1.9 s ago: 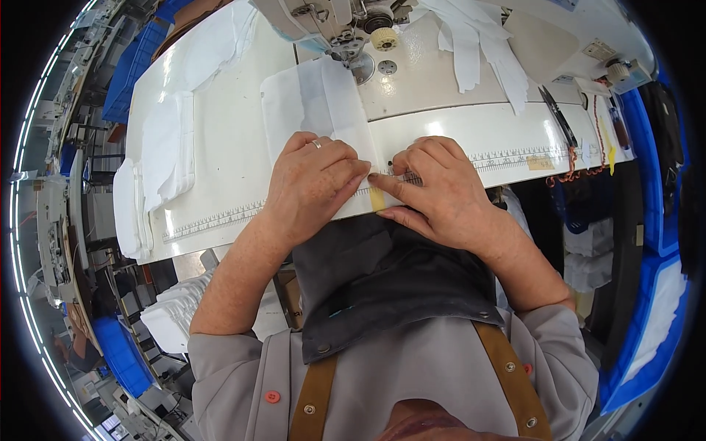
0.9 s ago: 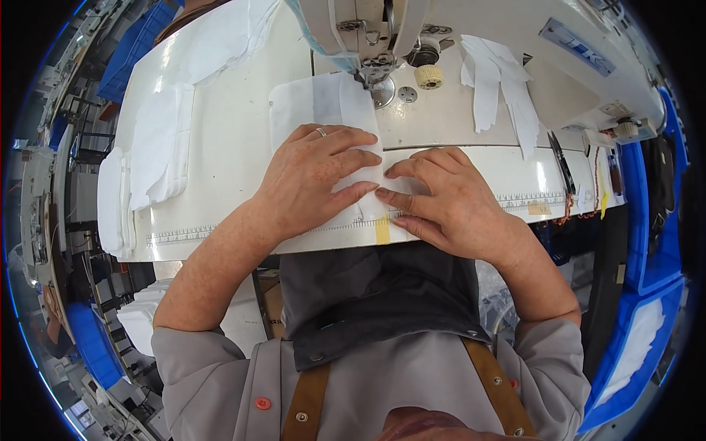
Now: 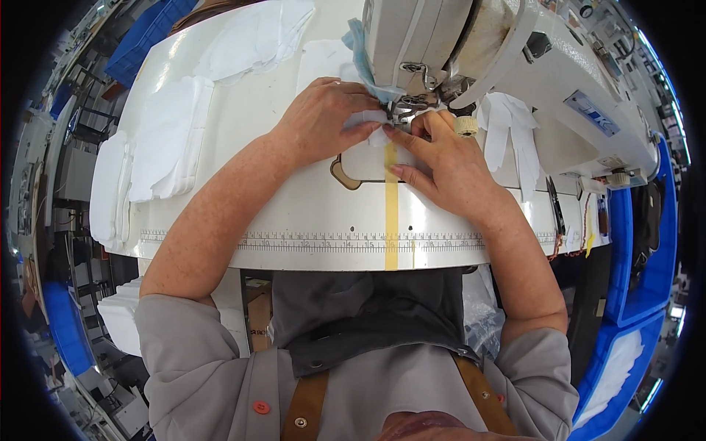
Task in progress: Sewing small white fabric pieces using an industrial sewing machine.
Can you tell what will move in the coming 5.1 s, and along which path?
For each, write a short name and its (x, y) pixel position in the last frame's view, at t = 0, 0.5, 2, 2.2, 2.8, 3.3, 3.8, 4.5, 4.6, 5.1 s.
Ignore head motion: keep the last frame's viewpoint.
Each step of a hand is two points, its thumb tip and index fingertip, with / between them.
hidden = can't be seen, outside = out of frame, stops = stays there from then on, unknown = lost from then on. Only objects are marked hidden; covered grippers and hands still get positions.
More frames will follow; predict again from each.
white fabric panel with strip: (344, 94) (348, 92) (249, 40) stops
white fabric panel: (168, 138) (168, 138) (175, 136) (177, 130) (178, 128) (52, 107) (276, 245) (254, 108) (280, 170) (282, 229)
left hand: (369, 128)/(378, 110) (341, 83)/(311, 66) (179, 153)/(173, 144) (175, 149)/(174, 143) (173, 139)/(173, 136) unknown
right hand: (395, 172)/(394, 135) (399, 168)/(400, 134) (415, 156)/(406, 127) (418, 158)/(406, 135) (188, 196)/(165, 154) (186, 202)/(171, 158) (358, 211)/(350, 168) (400, 232)/(399, 211) (398, 233)/(396, 210) (393, 237)/(391, 215)

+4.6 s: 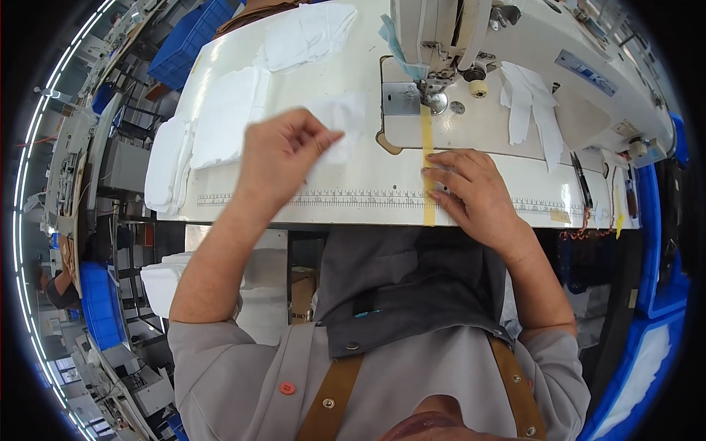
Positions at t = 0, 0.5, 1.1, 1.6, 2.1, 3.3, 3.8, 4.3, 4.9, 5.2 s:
white fabric panel: (333, 130) (333, 184) (385, 170) (402, 155) (417, 157) stops
bunch of white fabric strips: (538, 108) (538, 108) (538, 108) (544, 120) (528, 117) (503, 198) (510, 228) (513, 201) (499, 213) (495, 205)
left hand: (334, 137)/(320, 144) (368, 178)/(348, 124) (414, 182)/(399, 111) (431, 179)/(434, 144) (508, 227)/(511, 204) (476, 221)/(493, 215) (476, 220)/(486, 207) (485, 227)/(487, 215) (478, 217)/(482, 206) (461, 209)/(461, 200)
right hand: (435, 196)/(432, 175) (430, 199)/(428, 179) (505, 142)/(516, 130) (530, 153)/(532, 152) (530, 121)/(538, 104) (499, 176)/(514, 153) (508, 191)/(521, 172) (491, 222)/(502, 188) (497, 229)/(501, 223) (504, 232)/(508, 226)

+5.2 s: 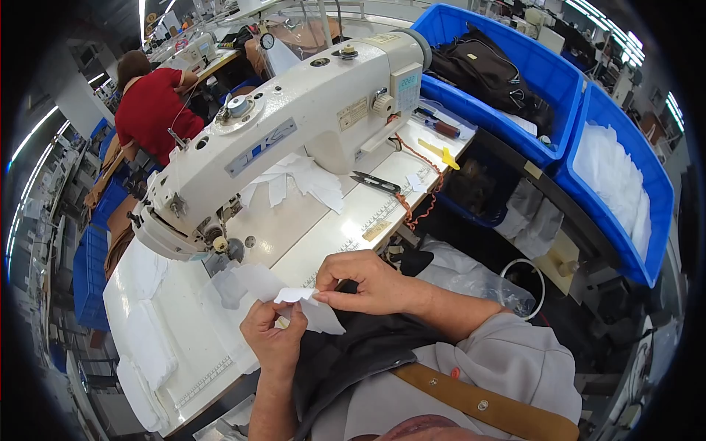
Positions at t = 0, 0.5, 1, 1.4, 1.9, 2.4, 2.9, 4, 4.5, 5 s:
bunch of white fabric strips: (285, 298) (266, 302) (226, 310) (298, 295) (306, 303) (292, 270) (302, 254) (284, 231) (288, 202) (288, 202)
left hand: (297, 306)/(291, 302) (277, 310)/(273, 306) (194, 308)/(195, 307) (311, 303)/(298, 296) (309, 306)/(299, 298) (287, 258)/(282, 255) (299, 239)/(296, 236) (263, 224)/(262, 223) (286, 265)/(267, 232) (368, 332)/(355, 303)
right hand: (320, 299)/(323, 292) (326, 287)/(323, 284) (391, 198)/(390, 202) (331, 295)/(336, 291) (325, 303)/(330, 302) (307, 247)/(307, 251) (310, 230)/(314, 235) (413, 160)/(410, 164) (330, 187)/(325, 176) (353, 312)/(359, 304)

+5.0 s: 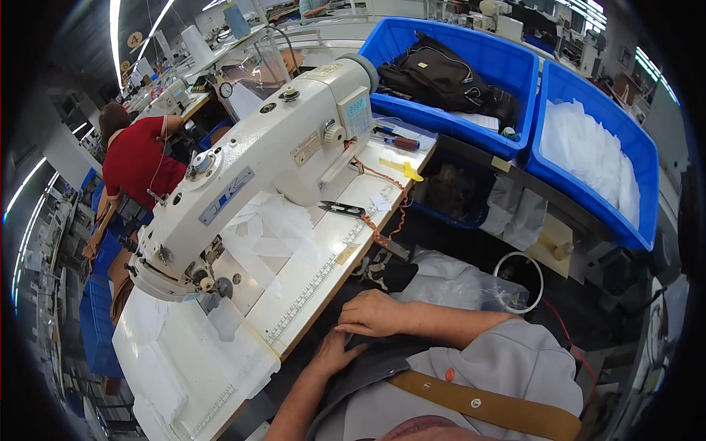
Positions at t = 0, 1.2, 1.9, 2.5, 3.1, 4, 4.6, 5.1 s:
white fabric strip: hidden (332, 324) (269, 335) (245, 347) (256, 332) (254, 334) (249, 326) (250, 327)
left hand: (365, 349)/(349, 322) (310, 352)/(311, 353) (249, 362)/(242, 351) (210, 330)/(212, 324) (234, 303)/(231, 301) (236, 307)/(229, 299) stops
right hand: (342, 331)/(347, 323) (346, 299)/(346, 297) (289, 296)/(288, 293) (292, 353)/(270, 342) (280, 348)/(263, 345) (283, 348)/(268, 345) (274, 335)/(259, 332) (274, 335)/(258, 331)

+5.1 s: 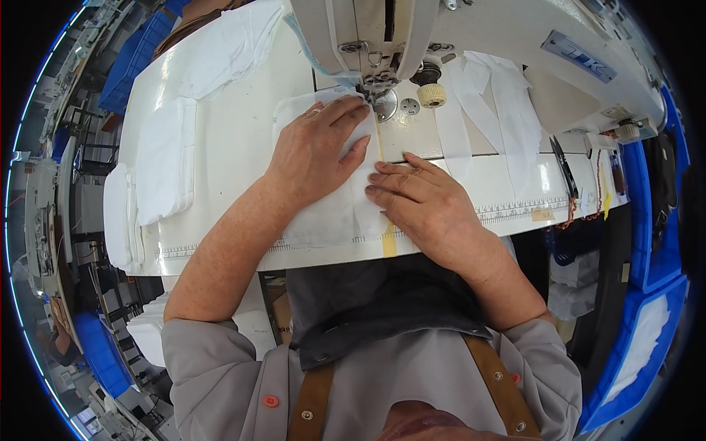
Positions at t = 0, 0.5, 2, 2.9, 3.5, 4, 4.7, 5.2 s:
white fabric panel: (327, 174) (325, 161) (325, 153) (315, 85) (325, 82) (326, 86) (232, 48) (232, 48)
white fabric strip: (365, 174) (363, 158) (362, 152) (349, 95) (346, 83) (352, 84) (255, 37) (255, 37)
left hand: (361, 139)/(366, 109) (360, 222)/(372, 199) (362, 193)/(375, 160) (354, 116)/(357, 97) (321, 63)/(302, 55) (300, 53)/(291, 45) (194, 57)/(181, 57) (179, 169)/(176, 166)
right hand: (394, 214)/(375, 191) (391, 210)/(382, 191) (400, 237)/(390, 212) (382, 166)/(382, 132) (389, 168)/(383, 131) (389, 169)/(383, 130) (390, 171)/(384, 134) (386, 170)/(370, 154)

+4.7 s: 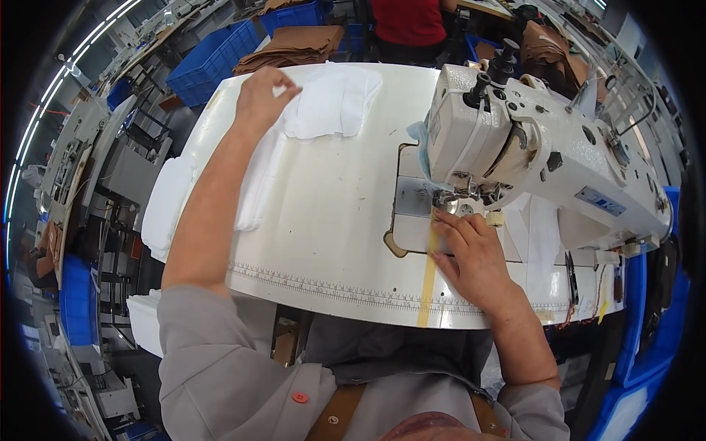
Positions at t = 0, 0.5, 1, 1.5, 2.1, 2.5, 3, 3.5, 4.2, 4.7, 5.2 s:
white fabric panel: (256, 182) (238, 178) (240, 176) (238, 178) (224, 174) (88, 134) (351, 264) (347, 262) (367, 259) (383, 280) (371, 294)
white fabric strip: (497, 233) (497, 233) (497, 233) (497, 233) (497, 233) (497, 233) (497, 233) (497, 233) (480, 216) (469, 266) (418, 296)
left hand: (293, 93)/(281, 86) (246, 189)/(244, 185) (248, 185)/(247, 182) (243, 178)/(243, 176) (211, 152)/(215, 153) (69, 129)/(82, 114) (358, 284)/(361, 280) (325, 251)/(324, 240) (378, 316)/(382, 291) (413, 296)/(415, 222) (418, 251)/(415, 222)
right hand: (435, 257)/(439, 227) (433, 256)/(426, 241) (266, 225)/(261, 201) (261, 182)/(267, 182) (241, 192)/(242, 168) (242, 195)/(250, 150) (417, 267)/(429, 231) (451, 279)/(457, 260) (498, 255)/(498, 233) (490, 290)/(490, 273) (435, 306)/(428, 277)

